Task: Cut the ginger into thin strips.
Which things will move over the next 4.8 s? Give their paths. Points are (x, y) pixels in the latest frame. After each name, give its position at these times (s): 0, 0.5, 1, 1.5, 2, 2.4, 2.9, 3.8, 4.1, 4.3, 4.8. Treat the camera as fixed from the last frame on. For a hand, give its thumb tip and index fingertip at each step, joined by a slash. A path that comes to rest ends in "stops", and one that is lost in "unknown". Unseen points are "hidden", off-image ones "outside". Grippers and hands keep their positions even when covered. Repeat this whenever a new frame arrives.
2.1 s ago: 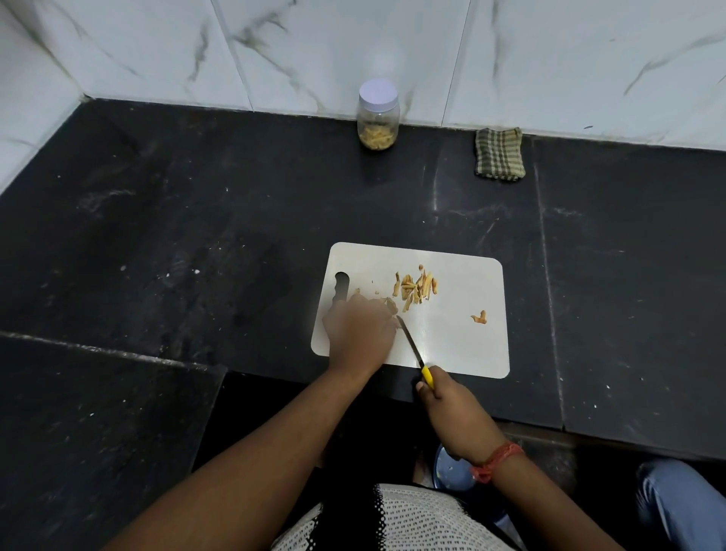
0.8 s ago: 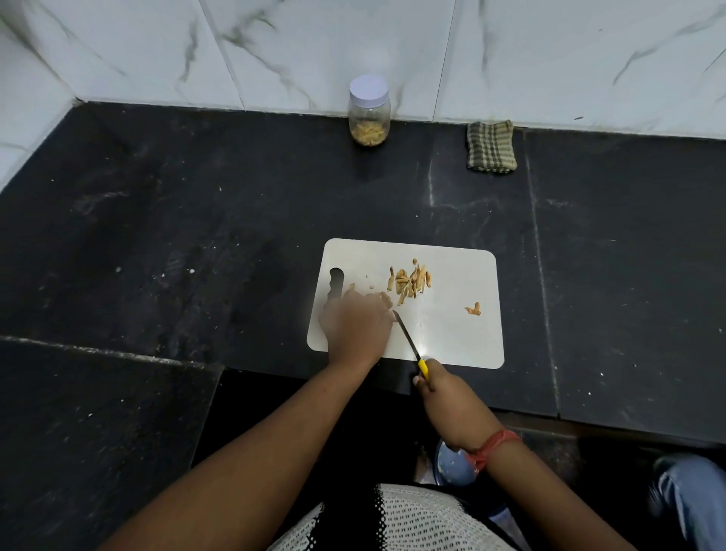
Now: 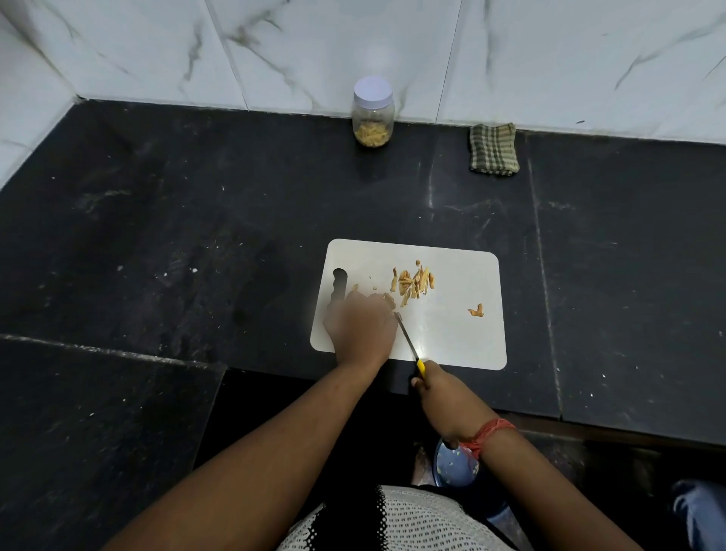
yellow-handled knife: (414, 352) (429, 363) (431, 357) (457, 329) (458, 317) (443, 310) (435, 317) (413, 341) (412, 339) (412, 338) (407, 342)
left hand: (387, 311)/(387, 309) (386, 316)/(386, 315) (402, 310)/(397, 312) (410, 314)/(404, 315) (384, 306)/(383, 297) (388, 301)/(381, 300) (388, 306)/(387, 299) (390, 314)/(389, 305) (390, 312)/(389, 309) stops
right hand: (415, 377)/(421, 382) (425, 387)/(431, 401) (431, 378)/(432, 390) (449, 344)/(454, 358) (448, 332)/(455, 347) (433, 325)/(439, 340) (428, 332)/(432, 352) (412, 359)/(414, 366) (411, 357)/(412, 364) (410, 356)/(411, 361) (409, 367)/(410, 362)

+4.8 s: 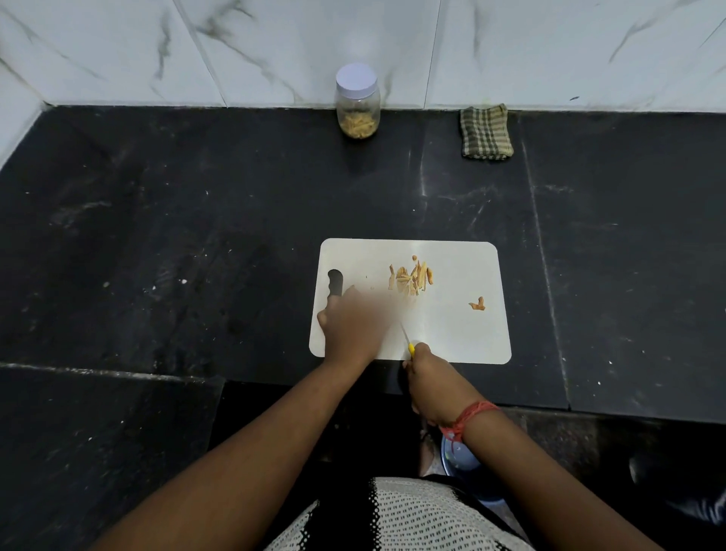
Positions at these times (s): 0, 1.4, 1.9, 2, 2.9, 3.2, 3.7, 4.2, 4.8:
yellow-handled knife: (408, 342) (411, 343) (419, 337) (426, 335) (424, 327) (414, 332) (413, 333) (408, 332) (402, 331)
right hand: (412, 368)/(413, 361) (407, 361)/(412, 372) (414, 355)/(418, 367) (419, 351)/(426, 366) (418, 344)/(425, 357) (411, 349)/(419, 359) (409, 351)/(418, 359) (404, 348)/(413, 355) (408, 356)/(410, 357)

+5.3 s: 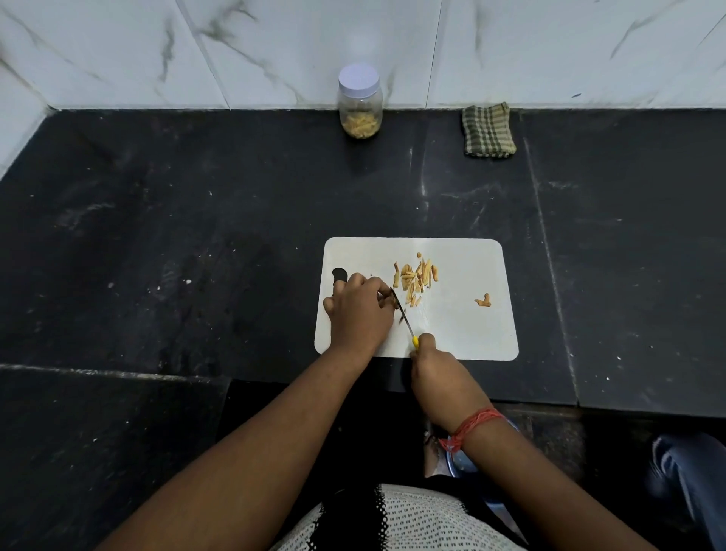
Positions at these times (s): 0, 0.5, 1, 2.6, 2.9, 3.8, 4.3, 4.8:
right hand: (418, 354)/(419, 353) (414, 355)/(417, 358) (411, 356)/(415, 359) (424, 352)/(428, 358) (415, 355)/(420, 363) (409, 355)/(410, 367) (425, 360)/(418, 354) (415, 368)/(413, 368)

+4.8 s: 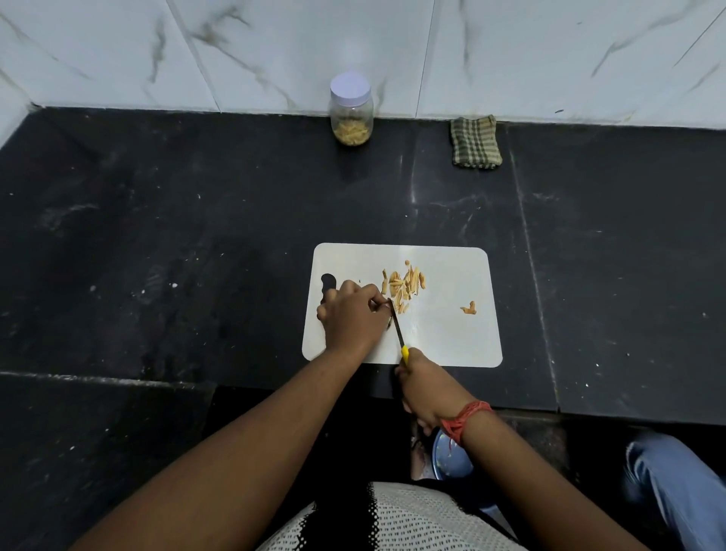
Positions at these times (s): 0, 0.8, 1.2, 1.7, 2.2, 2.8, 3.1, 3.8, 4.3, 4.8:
yellow-handled knife: (402, 340) (394, 336) (390, 335) (394, 341) (393, 337) (409, 346) (419, 334) (429, 315) (433, 317) (432, 338)
small ginger piece: (381, 304) (371, 307) (370, 307) (375, 307) (375, 308) (382, 307) (383, 307) hidden hidden (395, 327)
left hand: (383, 300)/(383, 302) (370, 305)/(370, 306) (369, 305)/(368, 308) (373, 304)/(374, 307) (373, 305)/(371, 308) (365, 303)/(369, 304) (375, 311)/(377, 298) (385, 320)/(381, 316) (394, 323)/(382, 322) (377, 318)/(378, 311)
right hand: (402, 375)/(399, 374) (403, 365)/(401, 362) (400, 367)/(398, 363) (404, 374)/(401, 368) (401, 372)/(396, 370) (404, 370)/(408, 381) (413, 356)/(417, 371) (421, 336)/(426, 354) (425, 339)/(430, 355) (425, 360)/(436, 378)

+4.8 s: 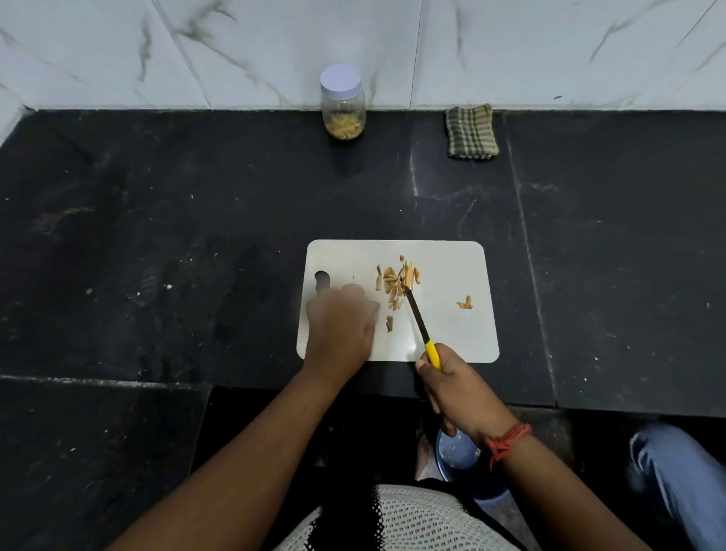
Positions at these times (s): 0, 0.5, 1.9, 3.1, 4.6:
yellow-handled knife: (425, 335) (415, 358) (410, 356) (429, 366) (432, 323)
left hand: (371, 316)/(372, 308) (386, 328)/(386, 321) (384, 321)/(384, 321) (378, 324)/(382, 321) (361, 307)/(362, 301)
right hand: (418, 358)/(430, 375) (416, 385)/(417, 392) (405, 382)/(413, 395) (429, 387)/(428, 404) (425, 334)/(425, 356)

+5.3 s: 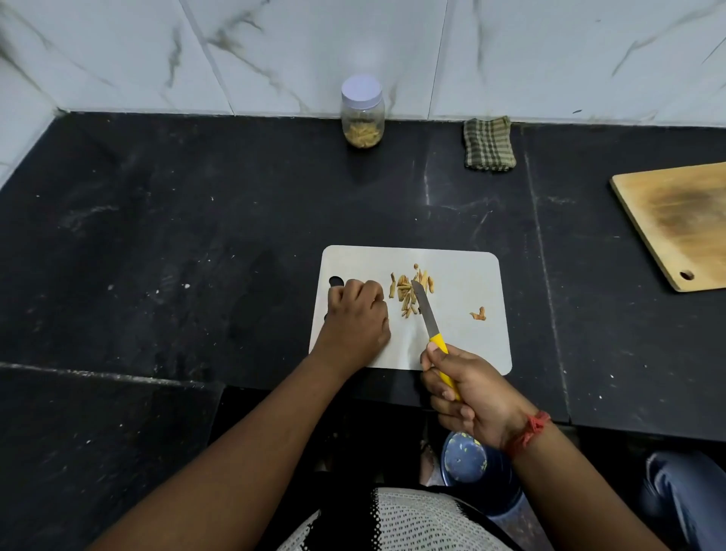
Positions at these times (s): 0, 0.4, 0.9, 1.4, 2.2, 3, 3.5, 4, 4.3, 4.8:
yellow-handled knife: (434, 333) (447, 332) (447, 324) (426, 327) (410, 338) (407, 338) (406, 337) (403, 335) (407, 331) (399, 325)
left hand: (380, 315)/(374, 316) (392, 308)/(390, 305) (369, 296)/(370, 294) (366, 315)/(365, 310) (368, 315)/(368, 305) (384, 315)/(377, 307) stops
right hand: (428, 343)/(425, 364) (441, 340)/(437, 363) (439, 334)/(435, 355) (419, 335)/(414, 358) (410, 356)/(412, 371) (409, 357)/(414, 367) (410, 359)/(413, 367) (411, 364)/(410, 366) (404, 339)/(419, 349) (422, 355)/(412, 338)

